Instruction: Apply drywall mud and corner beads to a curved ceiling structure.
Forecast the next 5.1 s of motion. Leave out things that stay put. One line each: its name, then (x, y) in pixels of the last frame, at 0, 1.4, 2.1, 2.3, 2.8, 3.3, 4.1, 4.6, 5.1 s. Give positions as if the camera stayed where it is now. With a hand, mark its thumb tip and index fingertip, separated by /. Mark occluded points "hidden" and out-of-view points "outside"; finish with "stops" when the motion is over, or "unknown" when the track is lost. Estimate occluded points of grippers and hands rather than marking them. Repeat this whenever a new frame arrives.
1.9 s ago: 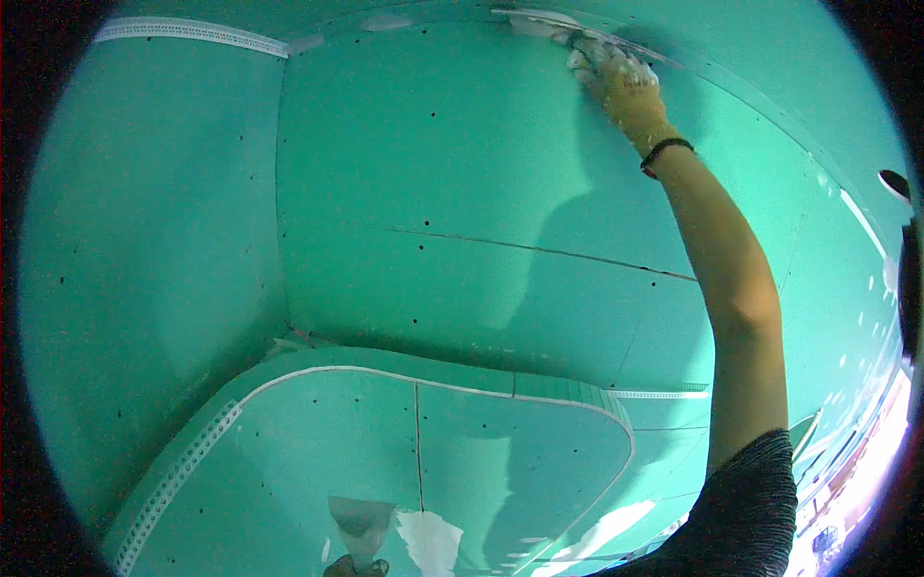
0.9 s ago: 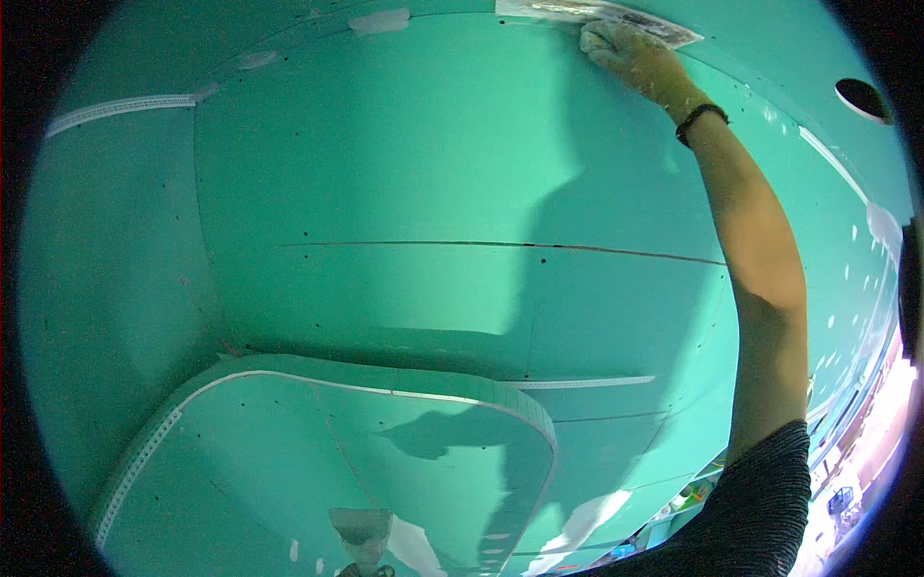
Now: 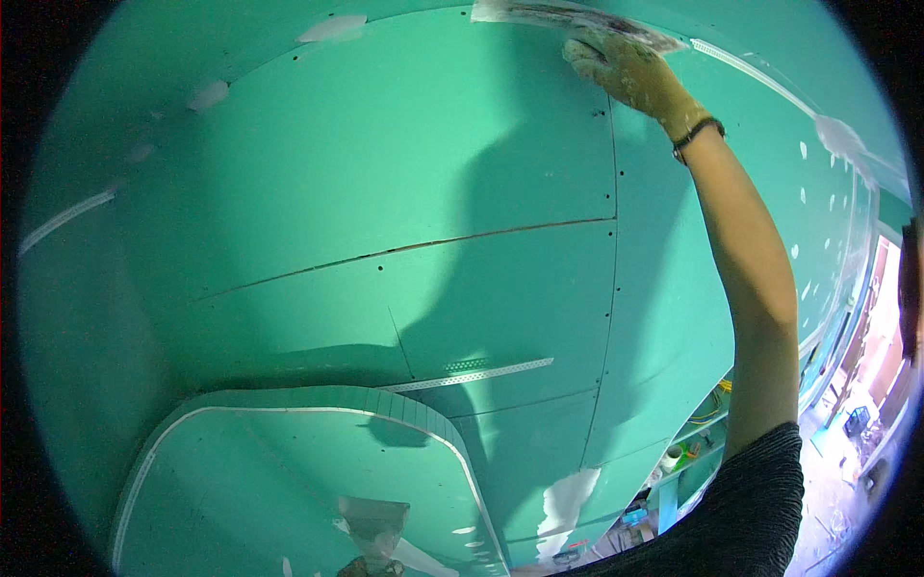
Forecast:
rectangular steel trowel: (580, 23) (622, 183) (567, 475) (578, 477) (700, 309) (694, 70) (654, 22) (678, 191) (742, 355)
putty knife: (374, 528) (415, 527) (527, 447) (541, 457) (495, 496) (484, 508) (517, 510) (549, 487) (663, 427)
left hand: (393, 563)/(391, 565) (432, 570)/(421, 565) (517, 499)/(503, 486) (506, 498)/(493, 482) (492, 540)/(478, 539) (495, 544)/(493, 549) (548, 546)/(539, 539) (569, 524)/(557, 522) (659, 465)/(646, 465)
right hand: (577, 66)/(569, 33) (641, 235)/(640, 200) (567, 524)/(568, 498) (576, 519)/(580, 493) (684, 364)/(696, 334) (683, 102)/(688, 84) (653, 57)/(650, 38) (690, 232)/(681, 207) (778, 349)/(763, 362)

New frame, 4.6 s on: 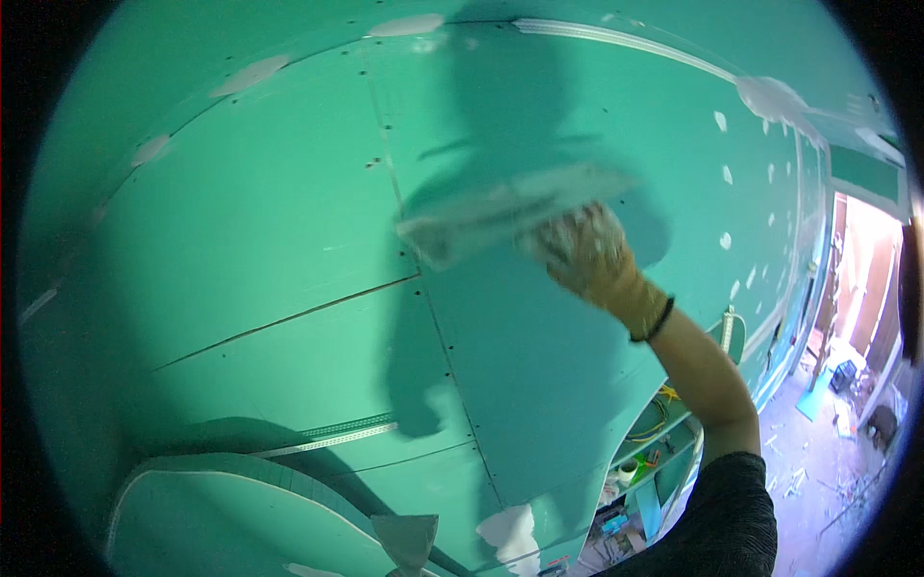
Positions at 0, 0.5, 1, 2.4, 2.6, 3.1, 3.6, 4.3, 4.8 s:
rectangular steel trowel: (520, 212) (634, 399) (596, 511) (604, 484) (624, 473) (666, 437) (731, 280) (596, 41) (571, 20)
putty knife: (406, 544) (531, 487) (552, 548) (597, 441) (624, 442) (646, 408) (570, 323) (558, 287) (564, 285)
left hand: outside/(424, 576) (517, 533)/(510, 529) (514, 561)/(509, 547) (582, 484)/(586, 465) (604, 465)/(602, 437) (610, 414)/(624, 395) (530, 348)/(530, 341) (528, 308)/(520, 306) (531, 305)/(523, 302)
right hand: (546, 258)/(525, 232) (690, 385)/(666, 405) (653, 488)/(632, 503) (604, 517)/(616, 485) (628, 490)/(638, 456) (672, 421)/(669, 404) (728, 317)/(734, 291) (598, 84)/(596, 65) (574, 54)/(578, 49)

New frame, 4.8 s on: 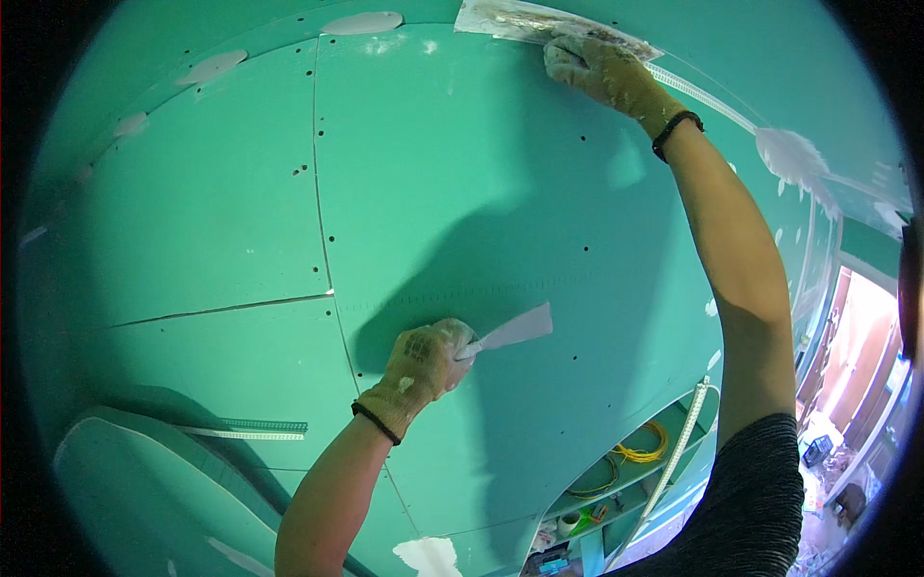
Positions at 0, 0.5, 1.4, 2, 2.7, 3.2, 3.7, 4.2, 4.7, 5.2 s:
rectangular steel trowel: (559, 29) (554, 31) (671, 215) (594, 471) (660, 467) (610, 428) (713, 263) (677, 84) (661, 72) (659, 69)
putty knife: (510, 332) (506, 334) (501, 324) (563, 519) (546, 451) (528, 440) (483, 366) (491, 262) stops
left hand: (468, 348)/(461, 343) (469, 349)/(463, 342) (468, 359)/(455, 354) (531, 529)/(532, 523) (537, 498)/(524, 497) (512, 467)/(505, 461) (487, 424)/(475, 428) (489, 304)/(471, 305) (477, 311)/(472, 306) (481, 311)/(473, 307)
right hand: (557, 69)/(563, 63) (542, 74)/(545, 52) (651, 287)/(660, 249) (652, 466)/(634, 448) (679, 478)/(664, 479) (601, 503)/(615, 462) (685, 319)/(700, 288) (661, 115)/(669, 105) (648, 94)/(653, 85) (644, 94)/(651, 82)

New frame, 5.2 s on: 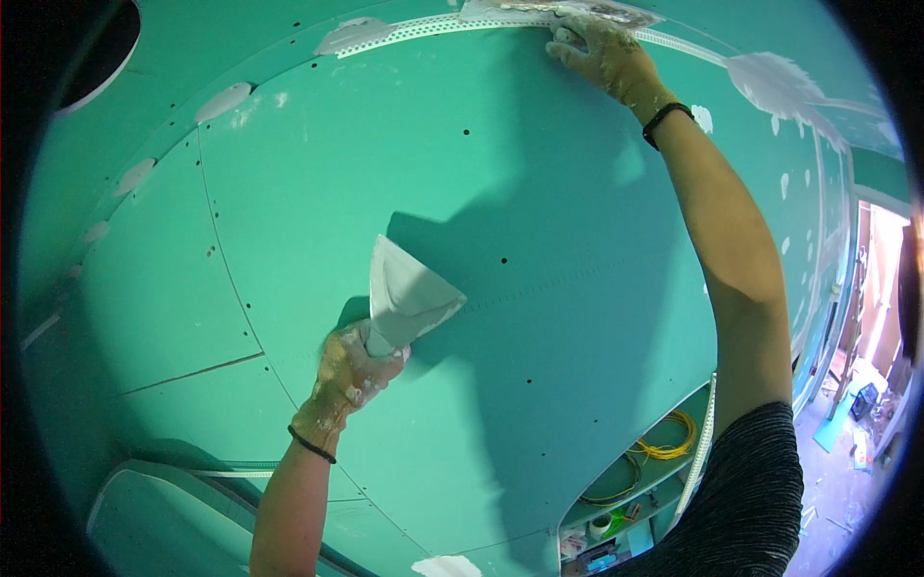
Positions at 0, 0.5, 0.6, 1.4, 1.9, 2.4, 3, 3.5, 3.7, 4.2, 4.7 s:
rectangular steel trowel: (566, 14) (635, 69) (659, 110) (648, 478) (664, 504) (583, 530) (608, 195) (518, 41) (427, 52) (313, 79) (209, 140)
putty knife: (407, 299) (409, 300) (402, 306) (535, 498) (515, 415) (478, 432) (361, 546) hidden hidden hidden hidden
left hand: (406, 348)/(400, 344) (410, 349)/(401, 347) (400, 350)/(390, 351) (503, 533)/(496, 526) (512, 476)/(498, 477) (478, 489)/(462, 479) outside outside outside outside outside
right hand: (555, 50)/(565, 34) (626, 113)/(645, 84) (639, 169)/(658, 136) (681, 472)/(674, 451) (694, 492)/(686, 484) (606, 527)/(574, 520) (640, 189)/(618, 181) (535, 48)/(529, 50) (452, 47)/(449, 50) (336, 76)/(337, 82) (227, 137)/(229, 137)

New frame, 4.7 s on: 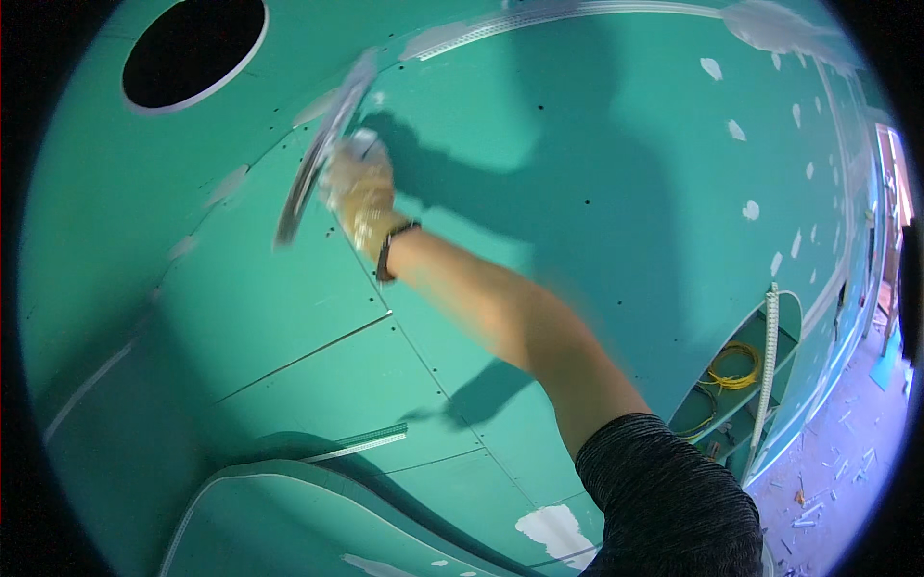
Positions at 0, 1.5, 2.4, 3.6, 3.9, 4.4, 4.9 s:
rectangular steel trowel: (323, 147) (575, 461) (602, 537) (671, 497) (596, 569) outside outside
putty knife: hidden (478, 553) (570, 498) (550, 550) (550, 558) outside (645, 552)
left hand: outside outside (531, 517)/(540, 495) (514, 564)/(518, 574) (526, 574)/outside outside (624, 567)/(618, 575)
right hand: (343, 143)/(340, 144) (580, 471)/(556, 465) (599, 519)/(578, 522) (657, 502)/(642, 492) (616, 566)/(626, 558) outside outside

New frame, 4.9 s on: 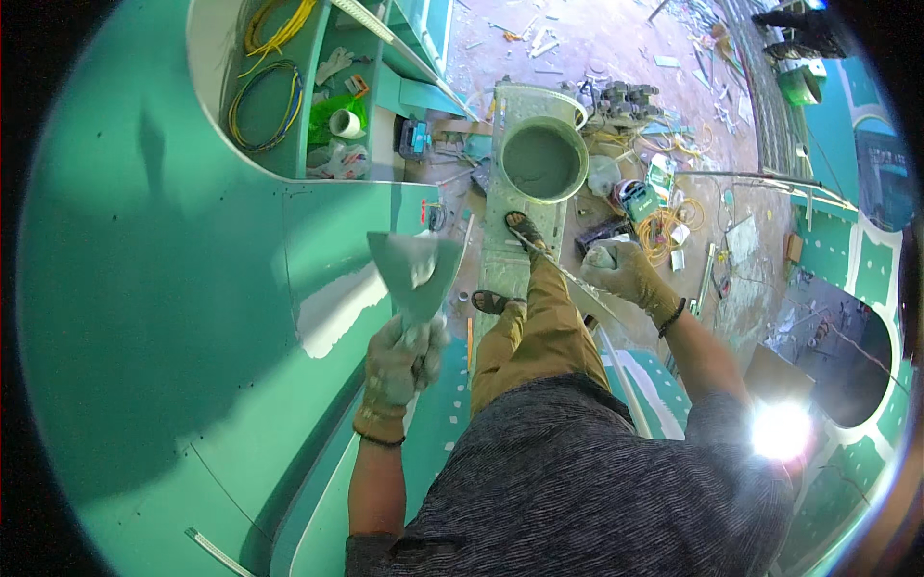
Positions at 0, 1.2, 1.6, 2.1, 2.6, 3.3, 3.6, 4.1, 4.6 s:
rectangular steel trowel: (570, 278) (583, 195) (596, 254) (638, 247) (563, 132) (560, 129) (560, 129) hidden hidden
putty knife: (416, 277) (521, 207) (518, 167) (522, 154) (521, 138) (515, 145) (515, 145) hidden hidden
left hand: (426, 321)/(437, 322) (519, 234)/(520, 242) (526, 192)/(527, 204) (513, 181)/(508, 185) (505, 163)/(500, 139) (495, 178)/(464, 153) (472, 298)/(438, 286) (471, 418)/(454, 420) (494, 422)/(491, 420)
right hand: (583, 276)/(593, 271) (585, 186)/(572, 190) (625, 245)/(609, 248) (643, 235)/(627, 241) (579, 141)/(581, 132) (595, 132)/(602, 110) (596, 137)/(605, 119) (200, 375)/(199, 355) (186, 538)/(209, 513)

